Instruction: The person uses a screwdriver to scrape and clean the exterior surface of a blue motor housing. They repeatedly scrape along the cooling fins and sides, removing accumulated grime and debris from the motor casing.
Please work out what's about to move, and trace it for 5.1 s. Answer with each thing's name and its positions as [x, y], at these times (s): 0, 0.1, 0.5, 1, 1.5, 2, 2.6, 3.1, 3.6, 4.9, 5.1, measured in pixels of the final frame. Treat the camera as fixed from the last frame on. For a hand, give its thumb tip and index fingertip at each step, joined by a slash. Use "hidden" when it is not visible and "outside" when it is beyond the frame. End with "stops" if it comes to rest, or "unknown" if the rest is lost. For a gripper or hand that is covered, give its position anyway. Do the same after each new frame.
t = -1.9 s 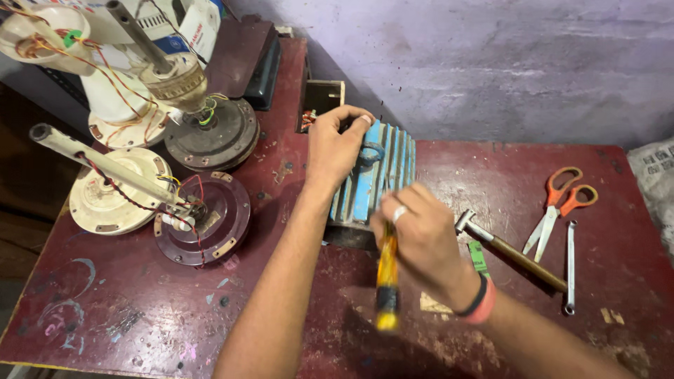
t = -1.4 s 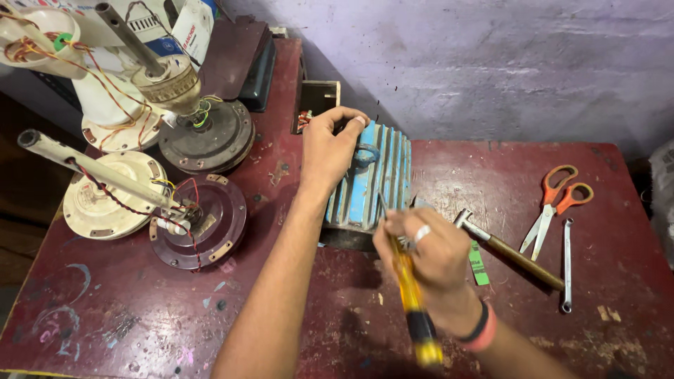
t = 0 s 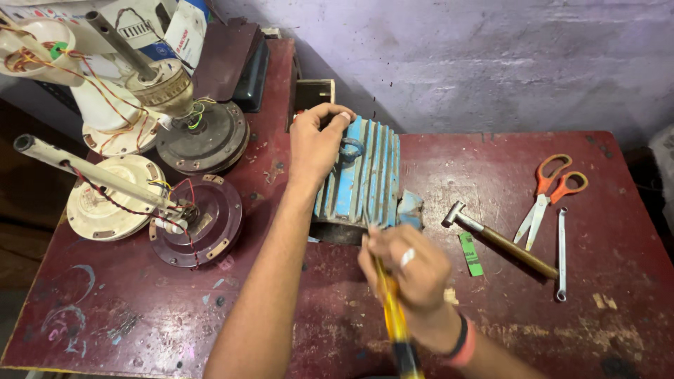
yellow-handled screwdriver with black band: [392, 305] [394, 308] [407, 279] [410, 261] [404, 285] [401, 250] [393, 285] [382, 258] [391, 285] [403, 268] [416, 245]
right hand: [365, 236]/[375, 244] [364, 232]/[369, 251] [369, 218]/[383, 229] [379, 211]/[387, 221] [375, 216]/[384, 227] [374, 209]/[386, 216] [365, 217]/[374, 228] [365, 218]/[372, 223] [367, 217]/[376, 225] [372, 202]/[382, 209] [380, 205]/[390, 214]

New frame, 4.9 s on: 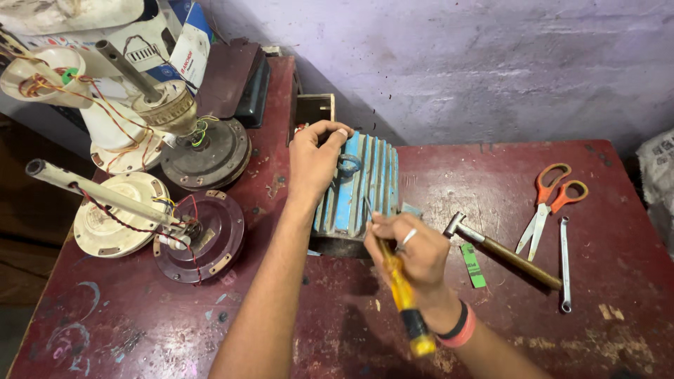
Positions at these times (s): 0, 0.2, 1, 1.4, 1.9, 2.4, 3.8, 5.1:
yellow-handled screwdriver with black band: [398, 280] [410, 257] [404, 318] [394, 329] [398, 321] [395, 271] [403, 262] [398, 256]
right hand: [367, 214]/[376, 222] [374, 218]/[384, 226] [364, 260]/[367, 262] [362, 270]/[369, 269] [363, 261]/[370, 263] [371, 227]/[378, 231] [369, 212]/[375, 213] [376, 204]/[381, 201]

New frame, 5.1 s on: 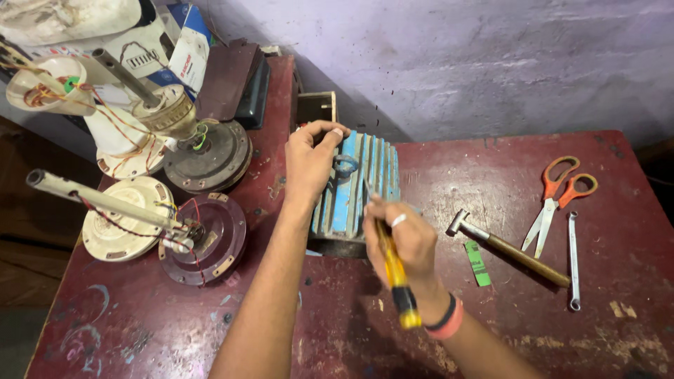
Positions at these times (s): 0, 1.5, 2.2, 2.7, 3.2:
yellow-handled screwdriver with black band: [392, 260] [386, 261] [350, 277] stops
right hand: [369, 207]/[374, 204] [365, 244]/[370, 204] [321, 293]/[345, 270] [343, 350]/[346, 288] [350, 339]/[360, 281]

